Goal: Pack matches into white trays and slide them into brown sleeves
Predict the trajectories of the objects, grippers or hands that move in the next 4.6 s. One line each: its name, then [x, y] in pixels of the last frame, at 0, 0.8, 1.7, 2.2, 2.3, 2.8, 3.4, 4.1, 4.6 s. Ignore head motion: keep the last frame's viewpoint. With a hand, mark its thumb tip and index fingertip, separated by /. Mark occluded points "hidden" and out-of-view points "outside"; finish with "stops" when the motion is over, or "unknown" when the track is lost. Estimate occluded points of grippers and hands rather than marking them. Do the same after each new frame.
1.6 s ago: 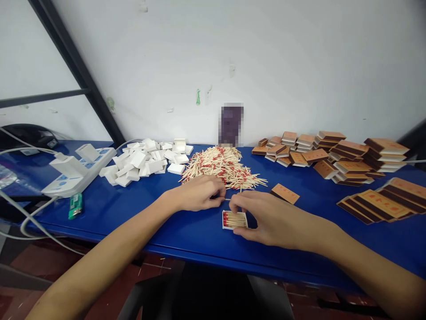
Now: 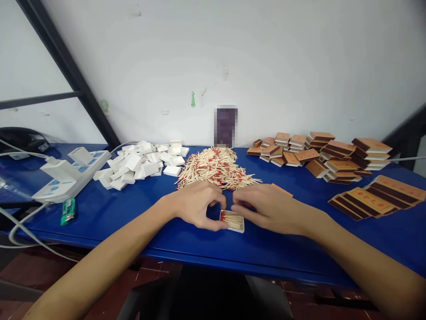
small bunch of red-tipped matches: hidden hidden hidden [234, 181] [230, 183] [231, 180] [229, 182] [228, 182] [222, 202]
left hand: [226, 228]/[223, 214] [212, 183]/[211, 186] [229, 187]/[230, 183] [224, 179]/[225, 179] [222, 176]/[224, 174] [233, 183]/[231, 181] [230, 182]/[228, 185] [230, 184]/[228, 187] [207, 196]/[209, 199]
right hand: [236, 208]/[246, 213] [242, 193]/[239, 198] [246, 180]/[242, 180] [242, 186]/[239, 187] [238, 188]/[235, 189] [230, 187]/[231, 186] [230, 188]/[229, 188] [231, 188]/[229, 187] [226, 200]/[222, 202]

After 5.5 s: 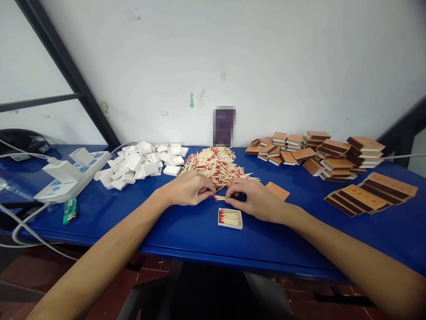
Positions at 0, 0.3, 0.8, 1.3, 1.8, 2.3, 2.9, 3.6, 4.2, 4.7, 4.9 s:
left hand: [209, 193]/[215, 197] [205, 193]/[212, 196] [211, 194]/[215, 196] [211, 189]/[215, 192] [208, 188]/[207, 190] [222, 187]/[223, 188] [225, 184]/[227, 183] [218, 193]/[217, 197] [210, 198]/[217, 201] stops
right hand: [226, 198]/[228, 203] [226, 199]/[226, 200] [226, 198]/[227, 202] [227, 197]/[223, 195] [233, 187]/[228, 184] [233, 183]/[231, 186] [239, 173]/[227, 167] [230, 193]/[229, 196] [231, 201]/[230, 203] [233, 203]/[237, 203] [232, 203]/[234, 202]

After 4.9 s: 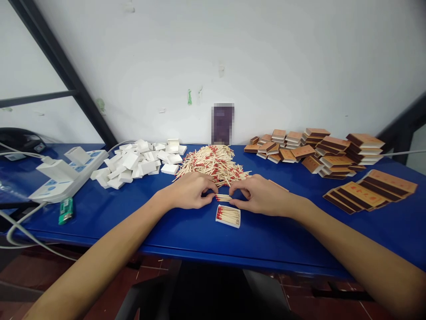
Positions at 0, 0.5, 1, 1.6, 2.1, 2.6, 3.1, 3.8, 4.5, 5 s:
small bunch of red-tipped matches: [224, 197] [223, 198] [223, 198] [223, 196] [223, 195] [224, 193] [227, 213] stops
left hand: [211, 196]/[216, 198] [211, 200]/[219, 200] [222, 201]/[220, 201] [218, 197]/[218, 198] [219, 196]/[216, 197] [218, 194]/[217, 196] [222, 220]/[224, 214] [222, 222]/[222, 206] [223, 222]/[224, 206] [225, 223]/[221, 209]
right hand: [230, 201]/[232, 201] [226, 199]/[226, 200] [226, 198]/[226, 200] [226, 197]/[226, 200] [228, 196]/[228, 200] [228, 196]/[226, 199] [232, 219]/[232, 223] [229, 215]/[230, 219] [228, 208]/[234, 211] [228, 215]/[224, 218]

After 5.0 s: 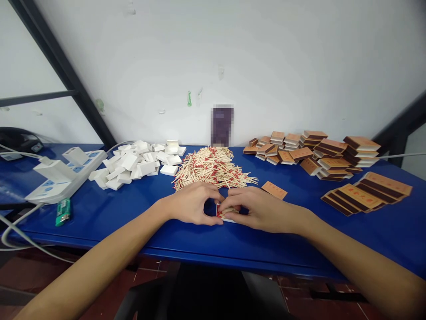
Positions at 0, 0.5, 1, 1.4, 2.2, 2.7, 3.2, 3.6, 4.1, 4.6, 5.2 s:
brown matchbox sleeve: [274, 190] [274, 190] [274, 190] [274, 190] [274, 190] [268, 200] [262, 209] [255, 213] [251, 211] stops
left hand: [224, 224]/[220, 211] [223, 219]/[226, 208] [223, 209]/[226, 208] [224, 227]/[227, 207] [225, 225]/[225, 208] [223, 229]/[222, 211] [226, 221]/[227, 206] [225, 218]/[231, 204] [222, 219]/[221, 205] [224, 221]/[219, 208] [222, 223]/[219, 211]
right hand: [227, 217]/[223, 220] [239, 222]/[242, 222] [241, 216]/[247, 217] [237, 211]/[241, 214] [236, 215]/[241, 217] [251, 185]/[258, 187] [268, 217]/[259, 202] [259, 227]/[252, 210] [256, 225]/[251, 208] [251, 223]/[247, 209] [251, 224]/[246, 208]

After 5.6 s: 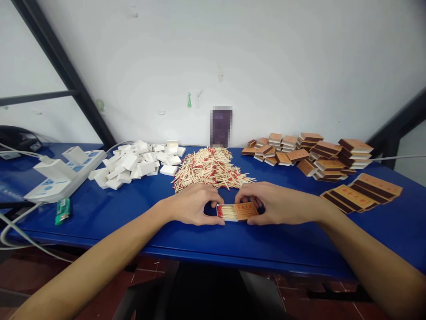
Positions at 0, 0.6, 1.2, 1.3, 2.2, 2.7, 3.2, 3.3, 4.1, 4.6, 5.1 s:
brown matchbox sleeve: [246, 211] [232, 212] [230, 213] [230, 213] [374, 179] [372, 182] stops
left hand: [226, 226]/[222, 211] [231, 231]/[223, 210] [228, 232]/[214, 215] [227, 233]/[214, 218] [229, 214]/[213, 215] [287, 221]/[293, 203] [335, 207]/[324, 199] [335, 207]/[323, 196] [162, 172]/[162, 176] [170, 174]/[176, 166] [169, 176]/[173, 169]
right hand: [249, 224]/[239, 208] [233, 224]/[226, 211] [230, 226]/[223, 213] [228, 227]/[222, 213] [353, 194]/[350, 186] [394, 171]/[375, 161] [367, 179]/[353, 170] [372, 179]/[359, 167] [279, 161]/[277, 155] [280, 173]/[274, 169] [252, 183]/[243, 176]

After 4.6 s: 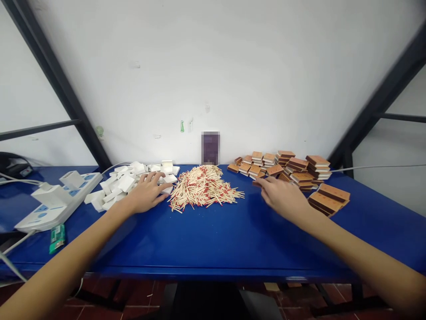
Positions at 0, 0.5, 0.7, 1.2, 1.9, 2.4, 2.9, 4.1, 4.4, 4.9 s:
white matchbox tray: [166, 188] [162, 190] [164, 183] [230, 230] [219, 232] [221, 239] stops
brown matchbox sleeve: [258, 182] hidden hidden hidden [259, 194] stops
small bunch of red-tipped matches: hidden hidden hidden [234, 190] [226, 216] [224, 216] [221, 219] stops
left hand: [168, 193]/[173, 185] [167, 195]/[170, 187] [169, 191]/[172, 180] [228, 244]/[243, 225] [218, 231]/[215, 228] [217, 216]/[217, 221] [214, 217]/[217, 218] [216, 217]/[219, 219] stops
right hand: [264, 187]/[260, 183] [242, 197]/[234, 191] [237, 194]/[233, 192] [237, 193]/[235, 193] [230, 214]/[229, 219] [229, 215]/[224, 218] [227, 217]/[225, 221] [234, 216]/[229, 218] [232, 214]/[229, 218] [233, 213]/[231, 217]

